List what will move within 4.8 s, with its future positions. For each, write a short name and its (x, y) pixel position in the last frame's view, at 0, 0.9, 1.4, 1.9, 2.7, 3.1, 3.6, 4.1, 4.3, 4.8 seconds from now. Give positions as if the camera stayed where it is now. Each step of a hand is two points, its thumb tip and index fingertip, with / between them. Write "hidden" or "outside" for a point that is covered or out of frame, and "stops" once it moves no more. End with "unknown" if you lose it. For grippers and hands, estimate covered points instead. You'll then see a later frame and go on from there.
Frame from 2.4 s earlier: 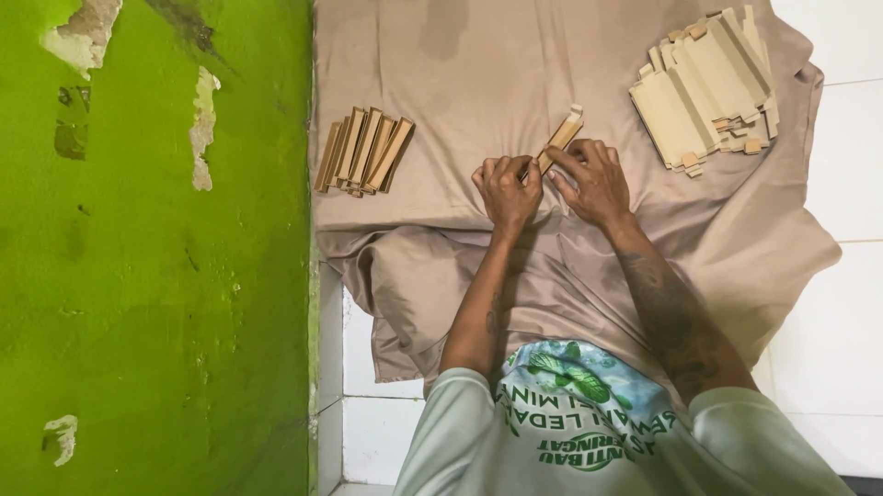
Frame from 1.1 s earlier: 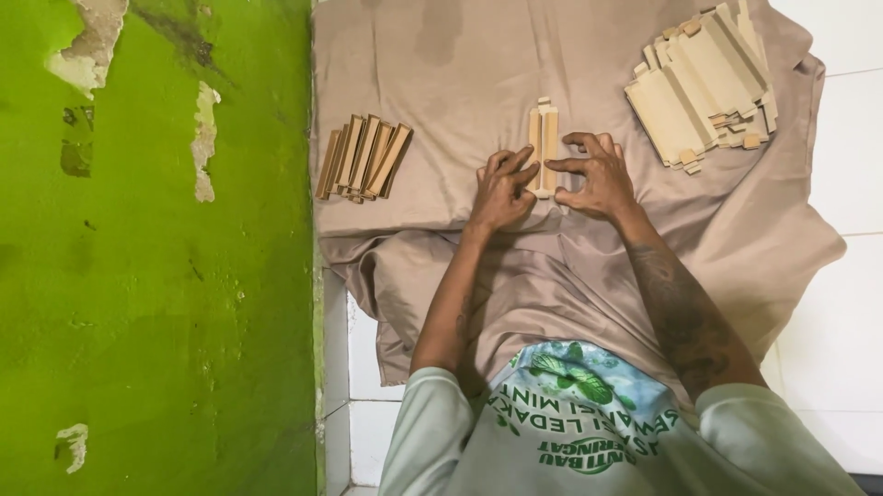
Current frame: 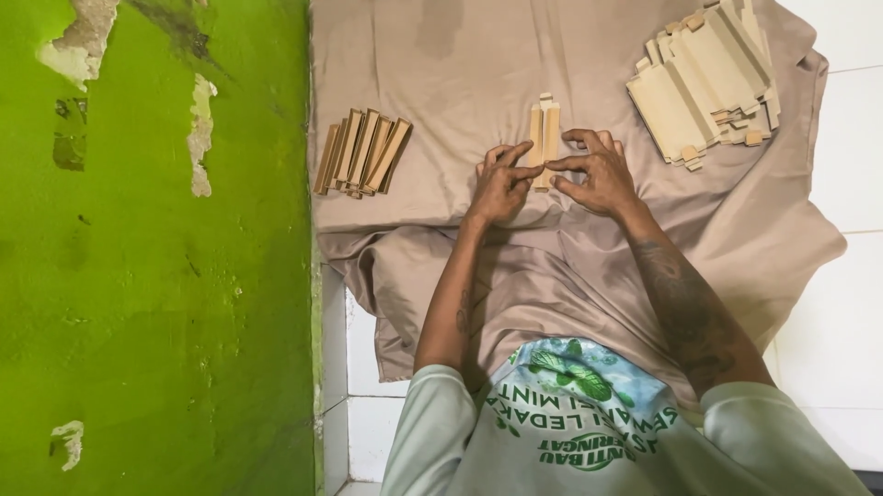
brown cardboard box sleeve: (545, 142) (545, 171) (546, 174) (547, 175) (548, 178) (547, 175) (544, 174) (545, 174) (547, 173) (549, 152)
left hand: (529, 184)/(543, 173) (535, 169)/(541, 165) (538, 170)/(541, 164) (540, 170)/(546, 157) (544, 174)/(542, 149) (543, 168)/(524, 135) (539, 172)/(523, 159) (540, 169)/(521, 149) (541, 168)/(522, 141) (537, 160)/(532, 154)
right hand: (556, 184)/(550, 169) (553, 172)/(559, 173) (548, 177)/(561, 127) (549, 175)/(555, 141) (548, 174)/(549, 144) (550, 170)/(568, 127) (546, 160)/(561, 157) (548, 158)/(549, 158) (551, 151)/(551, 145) (553, 167)/(562, 149)

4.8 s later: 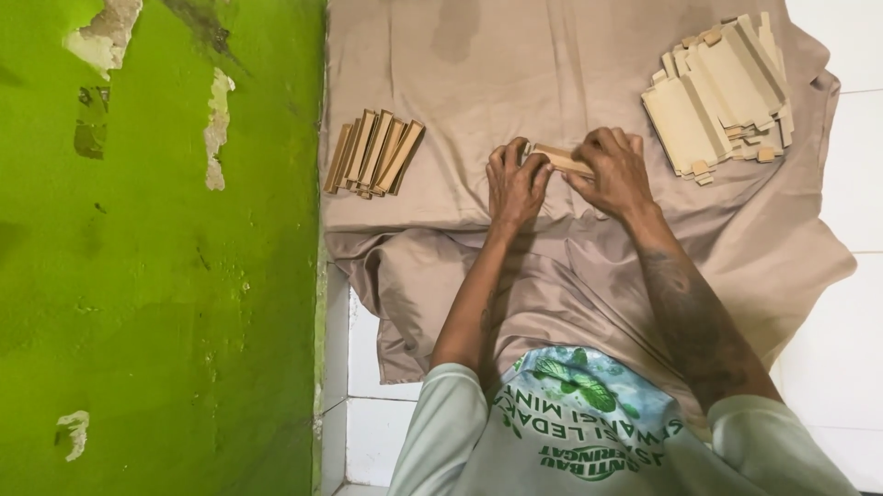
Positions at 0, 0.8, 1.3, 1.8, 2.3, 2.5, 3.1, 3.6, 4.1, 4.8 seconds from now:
left hand: (551, 169)/(546, 163) (538, 172)/(532, 169) (555, 172)/(538, 159) (552, 170)/(557, 160) (559, 179)/(560, 166) (559, 179)/(561, 165) (558, 182)/(559, 166) (558, 178)/(559, 166) (552, 171)/(530, 153) (529, 176)/(526, 151)
right hand: (566, 176)/(576, 159) (607, 161)/(619, 151) (606, 164)/(606, 155) (609, 162)/(602, 159) (605, 162)/(624, 144) (606, 164)/(615, 140) (588, 167)/(597, 149) (584, 163)/(584, 153) (579, 178)/(589, 166) (590, 172)/(595, 162)

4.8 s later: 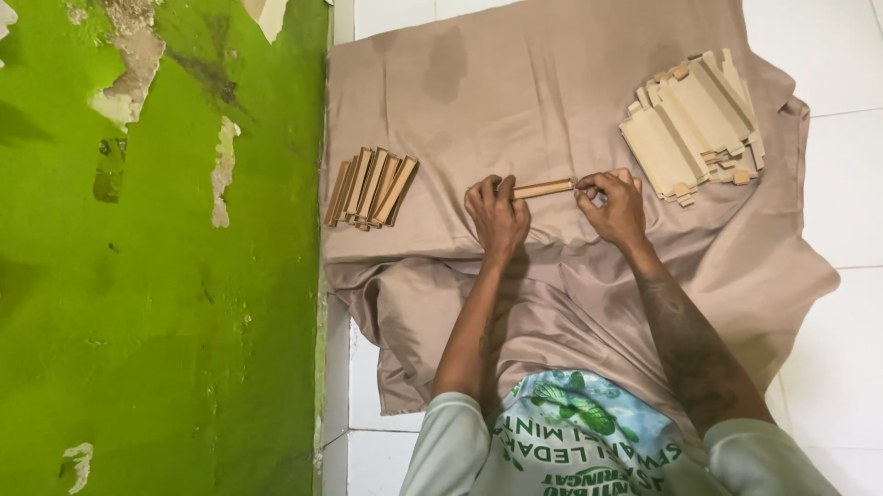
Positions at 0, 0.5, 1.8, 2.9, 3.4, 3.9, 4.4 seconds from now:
brown cardboard box sleeve: (541, 189) (549, 191) (557, 196) (553, 195) (550, 197) (416, 162) (347, 188)
left hand: (518, 203)/(513, 180) (541, 198)/(542, 185) (549, 203)/(550, 192) (538, 201)/(539, 190) (529, 198)/(536, 193) (397, 197)/(394, 176) (349, 197)/(345, 186)

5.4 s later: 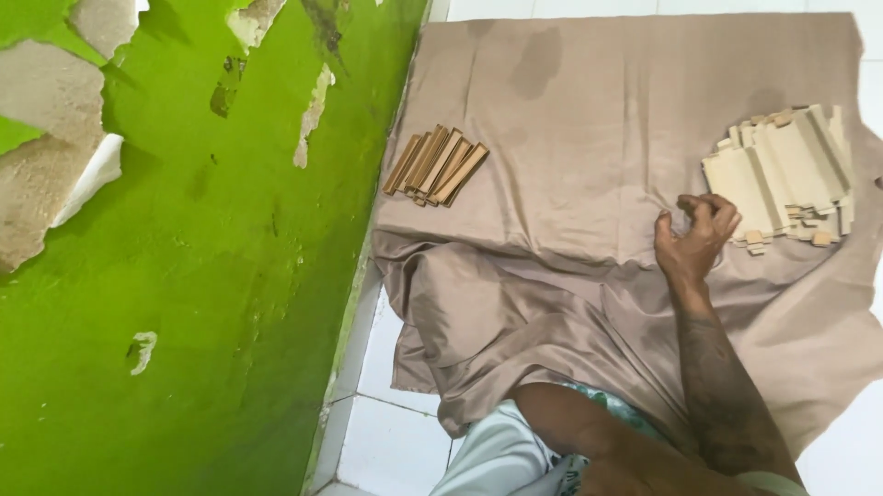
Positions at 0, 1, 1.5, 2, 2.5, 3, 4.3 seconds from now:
tan cardboard box blank: (742, 193) (739, 183) (677, 182) (615, 186) (610, 181) stops
left hand: (644, 345)/(738, 356) (586, 317)/(672, 297) (635, 217)/(634, 182) (586, 200)/(580, 196) (579, 202)/(571, 194) (577, 196)/(568, 194) (585, 194)/(589, 187)
right hand: (671, 214)/(682, 205) (737, 218)/(726, 220) (678, 196)/(679, 202) (636, 209)/(640, 203) (635, 211)/(645, 191) (640, 198)/(650, 195) (625, 194)/(614, 190)

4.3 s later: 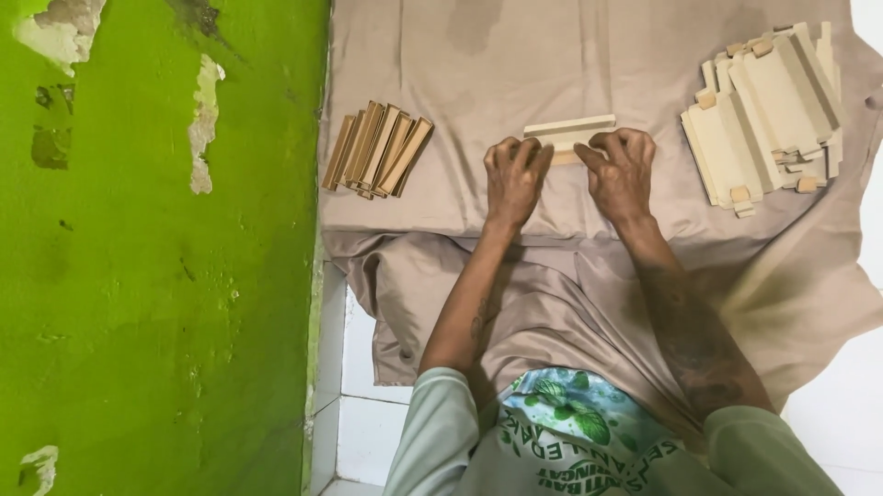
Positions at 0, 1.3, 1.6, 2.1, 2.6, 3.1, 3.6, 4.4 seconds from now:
tan cardboard box blank: (568, 139) (572, 143) (577, 160) (582, 157) (573, 152) (577, 152) (579, 153) (580, 158)
left hand: (546, 161)/(550, 152) (576, 162)/(534, 133) (564, 167)/(584, 135) (565, 154)/(573, 148) (556, 160)/(552, 159) (580, 184)/(576, 164) (553, 182)/(534, 162) (537, 168)/(540, 164)
right hand: (590, 155)/(578, 153) (592, 206)/(604, 170) (614, 167)/(608, 136) (597, 169)/(601, 166) (613, 162)/(606, 151) (598, 173)/(586, 170) (618, 173)/(620, 149) (607, 172)/(607, 164)

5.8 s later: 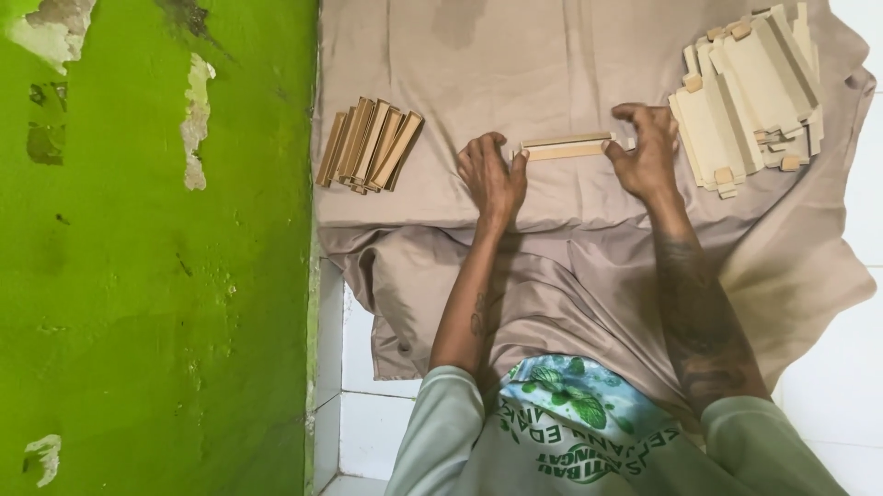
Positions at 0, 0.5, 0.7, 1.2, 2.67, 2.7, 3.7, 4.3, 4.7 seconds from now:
tan cardboard box blank: (567, 146) (551, 140) (570, 149) (569, 154) (563, 148) (563, 148) (553, 142) (548, 149) (542, 147)
left hand: (525, 156)/(502, 143) (566, 177)/(537, 143) (555, 178)/(555, 155) (531, 171)/(537, 167) (520, 157)/(511, 133) (518, 159)/(511, 134) (533, 180)/(539, 163) (536, 189)/(547, 171) (539, 186)/(548, 173)
right hand: (605, 150)/(617, 116) (572, 200)/(564, 175) (590, 170)/(573, 143) (582, 159)/(595, 148) (601, 142)/(635, 115) (601, 143)/(634, 114) (545, 185)/(545, 163) (563, 176)/(555, 153) (565, 177)/(558, 170)

